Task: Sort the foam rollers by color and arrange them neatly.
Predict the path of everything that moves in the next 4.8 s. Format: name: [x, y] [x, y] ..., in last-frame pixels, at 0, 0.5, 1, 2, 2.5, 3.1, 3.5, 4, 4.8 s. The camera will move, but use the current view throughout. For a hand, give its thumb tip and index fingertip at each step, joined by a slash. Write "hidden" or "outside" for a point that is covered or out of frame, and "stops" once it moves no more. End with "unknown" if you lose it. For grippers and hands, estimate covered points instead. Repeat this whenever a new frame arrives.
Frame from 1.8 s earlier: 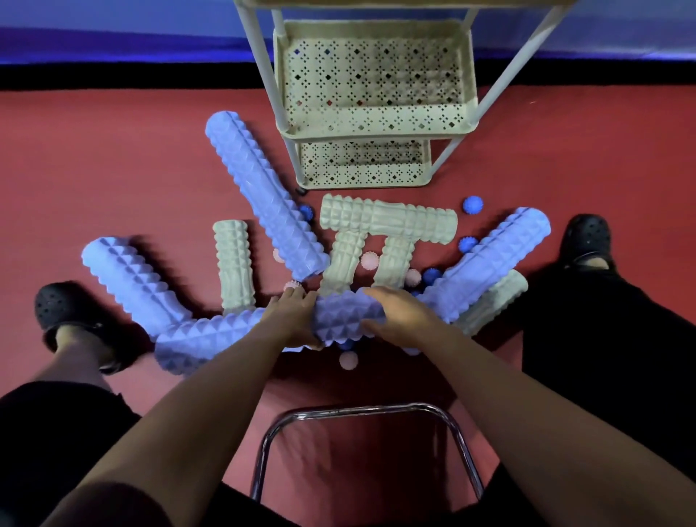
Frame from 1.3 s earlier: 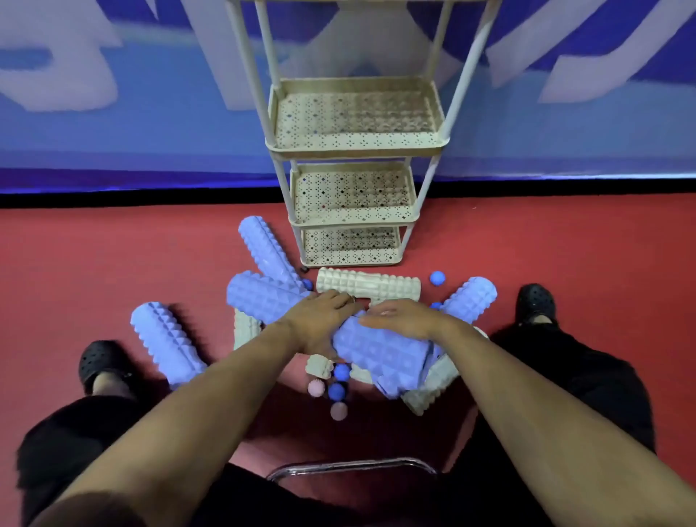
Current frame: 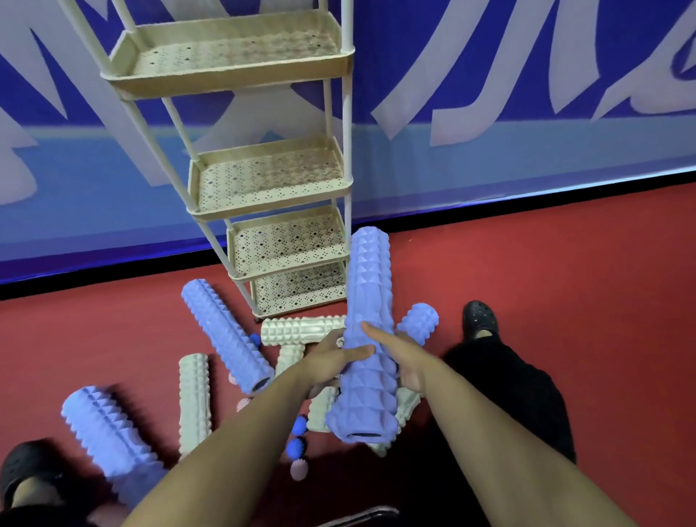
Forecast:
blue foam roller: [369, 331] [417, 276] [438, 270] [431, 278] stops
blue foam roller: [411, 331] [411, 331] [411, 331] [411, 331] [411, 331] [411, 331] [411, 331] [389, 359] [423, 283]
left hand: [376, 347]/[362, 330] [392, 282]/[386, 282] [386, 265]/[374, 264] [343, 302]/[334, 290] [256, 374]/[243, 355] [266, 395]/[254, 375] [354, 385]/[342, 374] [372, 356]/[373, 372] [391, 309]/[387, 304]
right hand: [357, 325]/[360, 337] [405, 264]/[407, 292] [418, 255]/[414, 265] [361, 297]/[373, 284] [285, 365]/[292, 330] [312, 399]/[323, 365] [358, 370]/[393, 365] [377, 349]/[401, 372] [419, 309]/[438, 291]

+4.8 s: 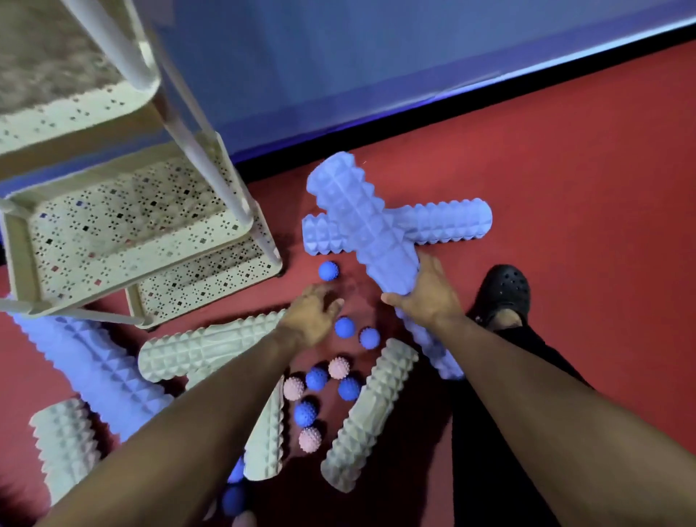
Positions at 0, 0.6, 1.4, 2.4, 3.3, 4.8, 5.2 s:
blue foam roller: [386, 255] [396, 275] [391, 263] [397, 261] [423, 255] stops
blue foam roller: [96, 375] [96, 375] [96, 375] [96, 375] [96, 375] outside outside
blue spiky massage ball: [328, 271] [331, 295] [315, 339] stops
left hand: [341, 302]/[334, 288] [344, 307]/[338, 300] [327, 237]/[304, 235] [326, 250]/[297, 249] [54, 494]/[22, 455] outside/[27, 497] outside
right hand: [383, 298]/[410, 260] [392, 307]/[408, 265] [447, 217]/[481, 209] [423, 231]/[445, 207] [121, 451]/[130, 383] outside outside

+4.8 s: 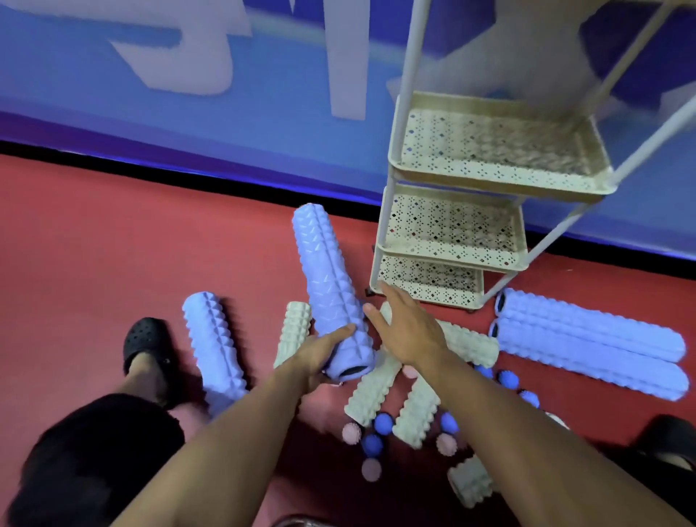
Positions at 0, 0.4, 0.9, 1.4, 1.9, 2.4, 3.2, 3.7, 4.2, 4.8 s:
blue foam roller: [331, 291] [365, 275] [415, 293] [459, 299] [545, 322] [579, 341] [583, 344] [584, 337] [594, 325] [594, 325]
left hand: [360, 330]/[355, 338] [399, 383]/[397, 377] [521, 499]/[505, 457] [416, 280]/[299, 259] [457, 299]/[447, 303] [554, 309]/[524, 294] [535, 323]/[519, 302] [541, 321]/[523, 299] [482, 336]/[459, 295] [283, 328]/[256, 307]
right hand: [368, 304]/[381, 279] [362, 267]/[388, 247] [406, 338]/[450, 283] [540, 427]/[553, 320] [639, 432]/[629, 321] [611, 410]/[595, 310] [587, 352]/[588, 309] [578, 334]/[588, 299] [519, 332]/[522, 294] [328, 323]/[333, 285]

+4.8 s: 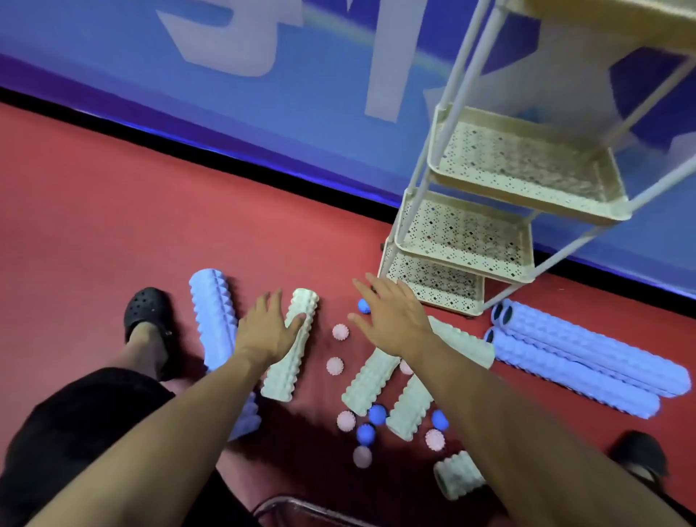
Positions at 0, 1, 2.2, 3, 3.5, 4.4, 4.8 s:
blue foam roller: [589, 348] [589, 348] [589, 348] [589, 348] [583, 335] [570, 311] [583, 315]
blue foam roller: [221, 342] [221, 340] [447, 347] [553, 381] [616, 346] [591, 349] [591, 349]
left hand: [301, 311]/[275, 289] [244, 337]/[206, 352] [432, 393]/[434, 312] [542, 403]/[563, 354] [595, 354]/[595, 320] [556, 304]/[544, 294] [596, 308]/[584, 291]
right hand: [350, 310]/[356, 275] [291, 328]/[293, 303] [491, 370]/[495, 304] [570, 417]/[569, 369] [620, 366]/[624, 330] [575, 308]/[579, 297] [609, 312]/[611, 296]

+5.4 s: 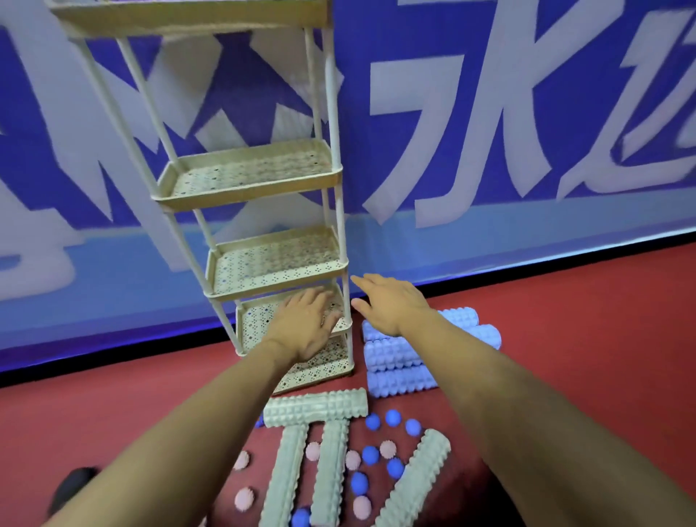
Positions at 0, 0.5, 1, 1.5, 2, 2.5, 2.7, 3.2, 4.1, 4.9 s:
pale green foam roller: [315, 407] [315, 407] [315, 407] [315, 407] [316, 404] [374, 416] [425, 419] [459, 413] [442, 393] [442, 393]
left hand: [339, 309]/[330, 294] [264, 361]/[260, 332] [247, 400]/[244, 378] [272, 408]/[267, 398] [275, 411]/[268, 404] [316, 401]/[308, 390] [355, 397]/[348, 386] [380, 396]/[374, 383] [354, 422]/[344, 409] [207, 494]/[178, 499]
right hand: [355, 297]/[355, 272] [291, 358]/[293, 320] [283, 404]/[283, 370] [307, 410]/[311, 384] [304, 421]/[306, 390] [354, 421]/[373, 404] [404, 408]/[417, 414] [452, 390]/[454, 417] [396, 419]/[406, 408] [270, 471]/[280, 447]

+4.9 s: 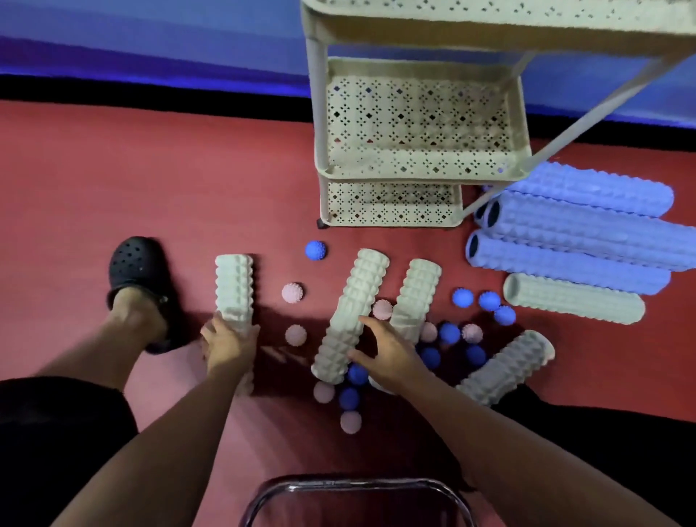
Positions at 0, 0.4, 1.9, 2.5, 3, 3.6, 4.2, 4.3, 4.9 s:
pale green foam roller: [234, 321] [239, 324] [617, 331] [597, 344] [584, 332] [606, 330] [589, 325] stops
left hand: [259, 332]/[223, 323] [255, 333]/[238, 337] [499, 326]/[480, 297] [473, 324]/[457, 301] [470, 333]/[454, 311] [470, 336]/[452, 315] [464, 316]/[448, 298] [453, 315]/[437, 295] [437, 313]/[402, 296]
right hand: [349, 348]/[360, 315] [334, 351]/[346, 318] [618, 305]/[589, 318] [600, 323]/[575, 333] [577, 312]/[556, 327] [553, 326]/[535, 350] [508, 328]/[512, 315] [505, 334]/[515, 322] [472, 318]/[480, 303]

